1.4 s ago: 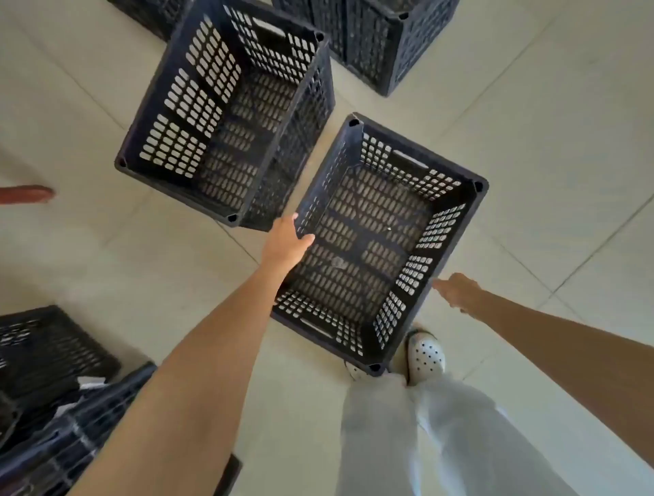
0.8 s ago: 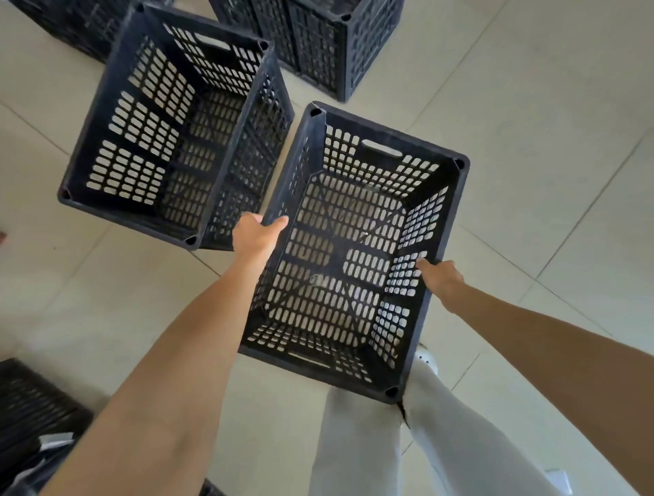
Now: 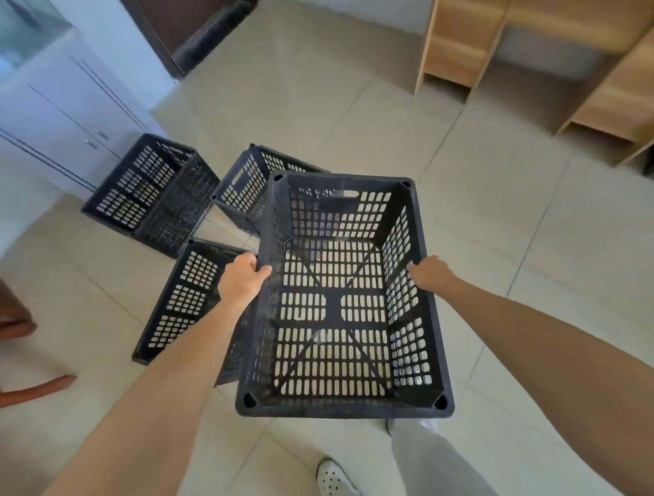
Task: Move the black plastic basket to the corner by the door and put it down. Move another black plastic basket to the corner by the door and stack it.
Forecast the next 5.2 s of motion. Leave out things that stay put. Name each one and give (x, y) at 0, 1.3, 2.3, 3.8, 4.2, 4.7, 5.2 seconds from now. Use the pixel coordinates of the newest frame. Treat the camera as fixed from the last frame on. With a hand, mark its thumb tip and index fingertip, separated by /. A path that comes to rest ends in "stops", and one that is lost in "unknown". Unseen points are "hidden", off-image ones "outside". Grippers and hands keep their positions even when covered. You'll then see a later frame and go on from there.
black plastic basket: (339, 302) (361, 49) (349, 13) (347, 52) stops
left hand: (268, 266)/(252, 276) outside outside (321, 6)/(322, 11) outside outside outside
right hand: (416, 266)/(420, 276) outside outside outside outside outside outside

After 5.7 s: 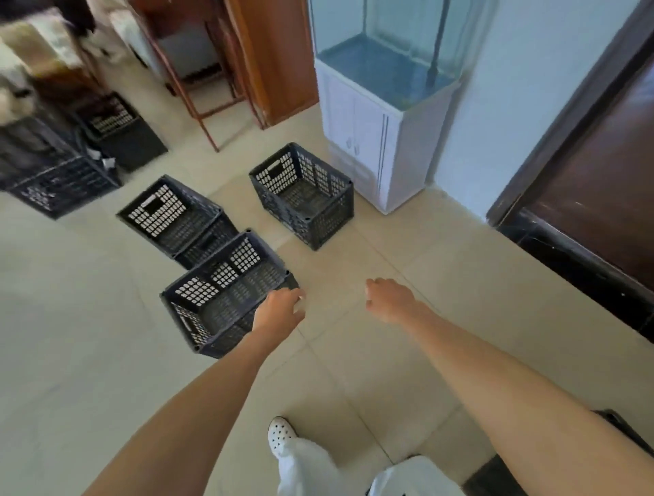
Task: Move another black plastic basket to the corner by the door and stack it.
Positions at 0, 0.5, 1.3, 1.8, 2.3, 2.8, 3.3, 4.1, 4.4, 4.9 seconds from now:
black plastic basket with notched rim: (229, 295) (229, 295) (229, 295) (229, 295) (231, 289) (217, 280) (211, 269) (388, 333) (479, 381) (595, 491)
left hand: (304, 307)/(304, 295) (152, 292)/(164, 284) (148, 222)/(149, 226) (187, 252)/(191, 249) (207, 266)/(207, 259) (195, 247)/(196, 242) (194, 220)/(194, 214) (388, 251)/(390, 241) (490, 294)/(496, 282) (632, 396)/(624, 384)
right hand: (371, 297)/(371, 289) (213, 287)/(219, 287) (206, 248)/(205, 253) (225, 299)/(230, 302) (241, 313)/(250, 317) (235, 302)/(244, 309) (235, 296)/(244, 308) (438, 413)/(435, 434) outside outside

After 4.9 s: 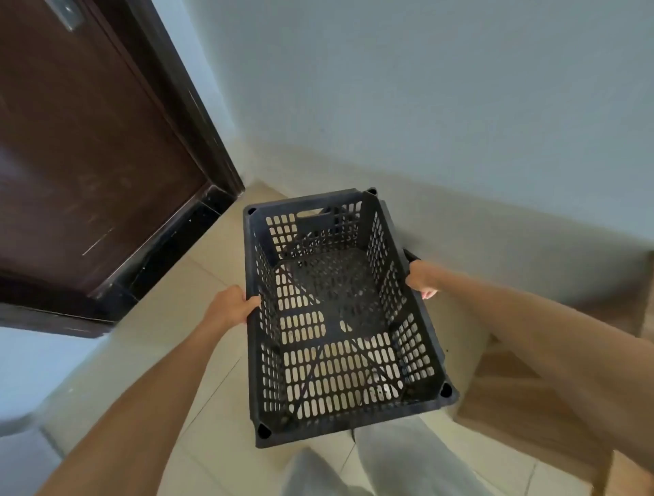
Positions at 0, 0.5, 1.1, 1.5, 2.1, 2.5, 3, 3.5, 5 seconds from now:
black plastic basket with notched rim: (335, 317) (325, 262) (348, 235) (351, 232) (353, 238) (354, 239) (357, 235) (358, 242) (358, 242)
left hand: (256, 297)/(246, 304) (261, 279)/(257, 280) (308, 260)/(307, 258) (315, 258)/(309, 259) (322, 261)/(318, 260) (327, 268)/(321, 273) (379, 275)/(373, 276) (403, 313)/(390, 301) (404, 214)/(423, 197)
right hand: (407, 280)/(408, 283) (377, 219)/(382, 221) (392, 200)/(395, 200) (393, 196)/(394, 193) (397, 201)/(400, 195) (395, 203)/(395, 193) (407, 268)/(407, 257) (399, 283)/(396, 276) (427, 232)/(436, 206)

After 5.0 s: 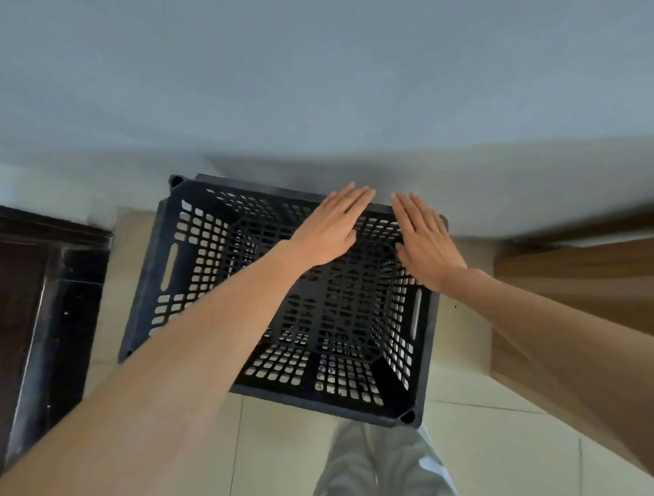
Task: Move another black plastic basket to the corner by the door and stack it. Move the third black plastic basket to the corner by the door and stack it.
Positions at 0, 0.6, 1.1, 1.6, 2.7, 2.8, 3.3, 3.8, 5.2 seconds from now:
left hand: (352, 230)/(371, 187) (191, 234)/(157, 186) (199, 238)/(163, 188) (165, 266)/(145, 220) (182, 342)/(163, 308) (187, 345)/(166, 309) (409, 470)/(428, 442) outside outside
right hand: (401, 243)/(398, 196) (239, 213)/(200, 175) (222, 221)/(183, 170) (178, 237)/(150, 192) (197, 382)/(187, 342) (196, 390)/(196, 344) outside/(456, 491) outside outside

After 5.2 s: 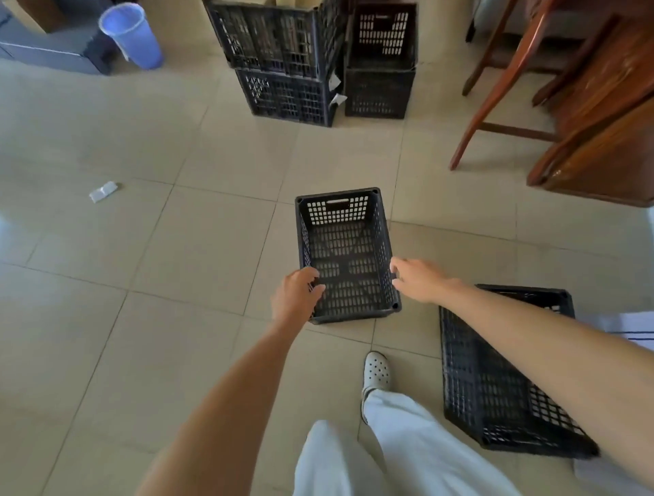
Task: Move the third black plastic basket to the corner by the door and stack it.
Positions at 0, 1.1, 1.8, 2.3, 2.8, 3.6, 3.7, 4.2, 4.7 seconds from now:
black plastic basket: (345, 256) (348, 286) (339, 277) (277, 250) (201, 291) (339, 473) (366, 490) outside outside
left hand: (321, 283)/(316, 272) (316, 254)/(298, 243) (293, 218)/(278, 225) (173, 204)/(152, 210) (83, 305)/(43, 339) outside outside outside unknown
right hand: (393, 277)/(395, 274) (373, 251)/(389, 240) (366, 207)/(374, 215) (262, 137)/(276, 135) (117, 167)/(129, 161) outside outside outside outside

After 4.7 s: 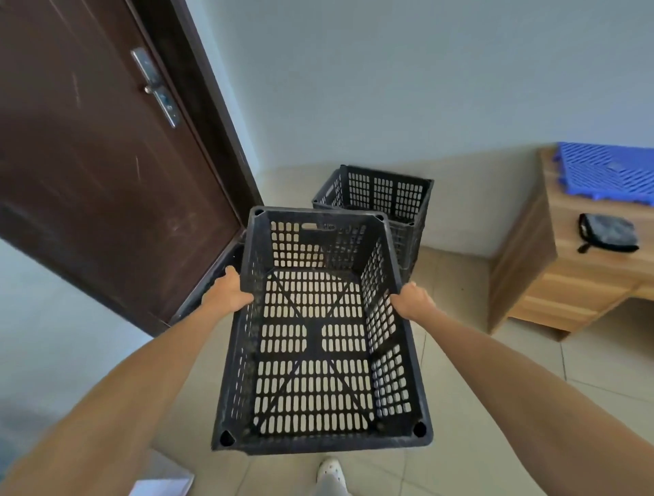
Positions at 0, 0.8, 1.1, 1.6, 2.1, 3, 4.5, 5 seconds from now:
black plastic basket: (319, 332) (353, 182) (351, 165) (354, 154) (345, 154) (334, 138) (368, 133) (369, 134)
left hand: (253, 296)/(232, 273) (305, 167)/(296, 159) (301, 163)/(291, 159) (311, 155)/(298, 155) (303, 157)/(310, 147) (313, 151)/(311, 149) (355, 159)/(356, 154) (371, 156)/(374, 159)
right hand: (392, 293)/(403, 294) (397, 155)/(403, 155) (387, 135)/(388, 134) (377, 129)/(380, 123) (382, 125)/(380, 123) (310, 158)/(323, 155) (401, 155)/(385, 147) (391, 154)/(395, 155)

